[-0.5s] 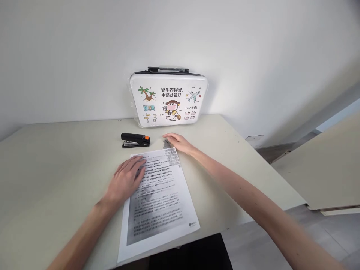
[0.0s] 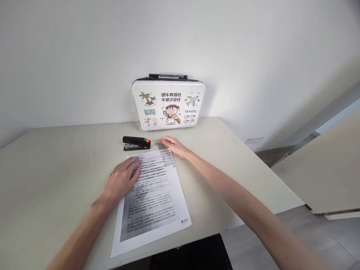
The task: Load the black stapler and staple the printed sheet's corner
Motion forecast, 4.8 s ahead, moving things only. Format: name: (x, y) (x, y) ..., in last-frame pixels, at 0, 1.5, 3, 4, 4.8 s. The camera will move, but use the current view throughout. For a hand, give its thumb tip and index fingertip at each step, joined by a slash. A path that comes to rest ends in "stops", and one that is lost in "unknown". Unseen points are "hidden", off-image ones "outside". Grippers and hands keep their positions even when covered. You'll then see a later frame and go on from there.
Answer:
black stapler: (137, 143) (137, 143) (137, 143) (135, 136) (208, 174)
left hand: (139, 169)/(142, 162) (132, 162)/(129, 157) (120, 163)/(114, 158) (133, 135)/(128, 132) (205, 175)/(200, 169)
right hand: (162, 141)/(157, 142) (183, 155)/(179, 155) (187, 156)/(183, 158) (188, 155)/(185, 156) (222, 160)/(211, 166)

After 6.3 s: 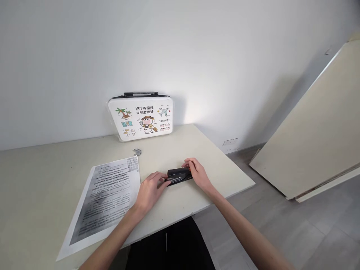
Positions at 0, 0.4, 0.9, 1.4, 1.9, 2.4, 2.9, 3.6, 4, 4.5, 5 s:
strip of staples: hidden hidden hidden hidden (136, 151) (130, 151) (146, 159) (159, 178) (160, 183) (161, 186) hidden
left hand: (170, 180)/(169, 181) (170, 181)/(169, 181) (159, 184)/(158, 185) (141, 163)/(140, 160) (136, 152)/(136, 152) (130, 151)/(130, 152) (145, 156)/(149, 160) (160, 178)/(161, 178) (160, 184)/(161, 184) (158, 190)/(160, 187) (177, 195)/(172, 190)
right hand: (190, 160)/(186, 162) (190, 162)/(186, 163) (191, 162)/(187, 165) (190, 163)/(186, 166) (190, 162)/(185, 165) (190, 163)/(185, 166) (190, 163)/(186, 166) (190, 164)/(185, 167) (190, 164)/(186, 167) (189, 165)/(186, 168) (188, 165)/(183, 169)

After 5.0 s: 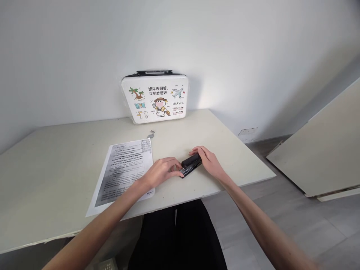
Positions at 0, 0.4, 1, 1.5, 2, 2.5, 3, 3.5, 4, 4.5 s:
black stapler: (191, 164) (192, 166) (190, 169) (188, 170) (191, 169) (191, 168) (188, 170) (187, 173) stops
printed paper sheet: (124, 173) (124, 173) (121, 183) (140, 199) (150, 205) (154, 207) (158, 211) stops
left hand: (186, 175)/(181, 171) (190, 177)/(181, 171) (136, 219)/(137, 185) (150, 231)/(162, 206) (154, 242)/(181, 217) (173, 200)/(180, 181) (181, 201)/(189, 182) stops
right hand: (199, 148)/(193, 152) (198, 149)/(193, 152) (194, 154)/(194, 163) (193, 156)/(195, 166) (193, 155)/(194, 166) (190, 153)/(190, 161) (176, 153)/(179, 164) (175, 157)/(176, 161) (177, 159)/(176, 160) (178, 159)/(177, 158)

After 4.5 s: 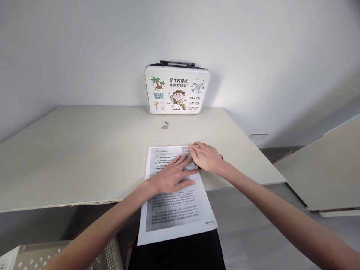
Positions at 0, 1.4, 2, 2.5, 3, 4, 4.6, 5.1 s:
black stapler: (200, 164) (200, 161) (206, 160) (215, 152) (225, 147) (180, 164) (180, 164) (184, 165)
printed paper sheet: (174, 193) (168, 191) (155, 185) (167, 179) (190, 167) (224, 148) stops
left hand: (195, 184)/(203, 171) (187, 181)/(196, 170) (149, 181)/(156, 162) (149, 194)/(159, 172) unknown
right hand: (193, 149)/(189, 149) (202, 146)/(197, 155) (208, 155)/(206, 158) (212, 153)/(215, 154) (220, 147)/(223, 148) (194, 156)/(186, 157) (194, 158)/(186, 155) (184, 168)/(185, 165)

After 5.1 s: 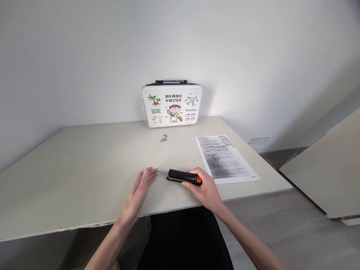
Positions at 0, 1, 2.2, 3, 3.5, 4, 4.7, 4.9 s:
black stapler: (184, 178) (188, 175) (149, 145) stops
strip of staples: hidden (151, 181) (145, 183) hidden hidden (243, 152) stops
left hand: (146, 169)/(155, 168) (146, 171)/(159, 164) (136, 175)/(143, 168) (135, 171)/(146, 165) (136, 174)/(143, 168) (137, 175)/(142, 170) stops
right hand: (185, 181)/(186, 178) (204, 180)/(188, 176) (150, 147)/(151, 142) (193, 159)/(193, 159) (240, 149)/(241, 149) (193, 178)/(190, 181) stops

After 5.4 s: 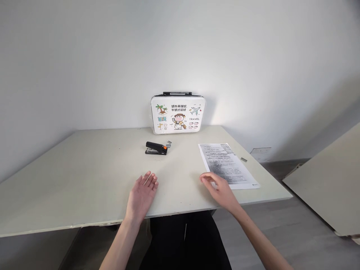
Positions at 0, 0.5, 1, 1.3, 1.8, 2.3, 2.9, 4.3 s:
black stapler: (156, 149) (156, 149) (156, 149) (156, 149) (156, 149) (156, 149) (156, 149) (204, 168)
printed paper sheet: (225, 165) (219, 170) (182, 192) (176, 194) (149, 192) (144, 191) (141, 187) (141, 187)
left hand: (145, 177)/(148, 173) (146, 176)/(151, 174) (169, 182)/(172, 181) (171, 188)/(174, 182) (148, 187)/(149, 171) (141, 186)/(144, 171) (139, 180)/(142, 163) (202, 171)/(201, 166)
right hand: (204, 178)/(201, 179) (225, 180)/(221, 172) (188, 206)/(186, 191) (182, 207)/(180, 193) (159, 207)/(156, 194) (198, 172)/(195, 167) (199, 171)/(195, 167) (216, 158)/(207, 160)

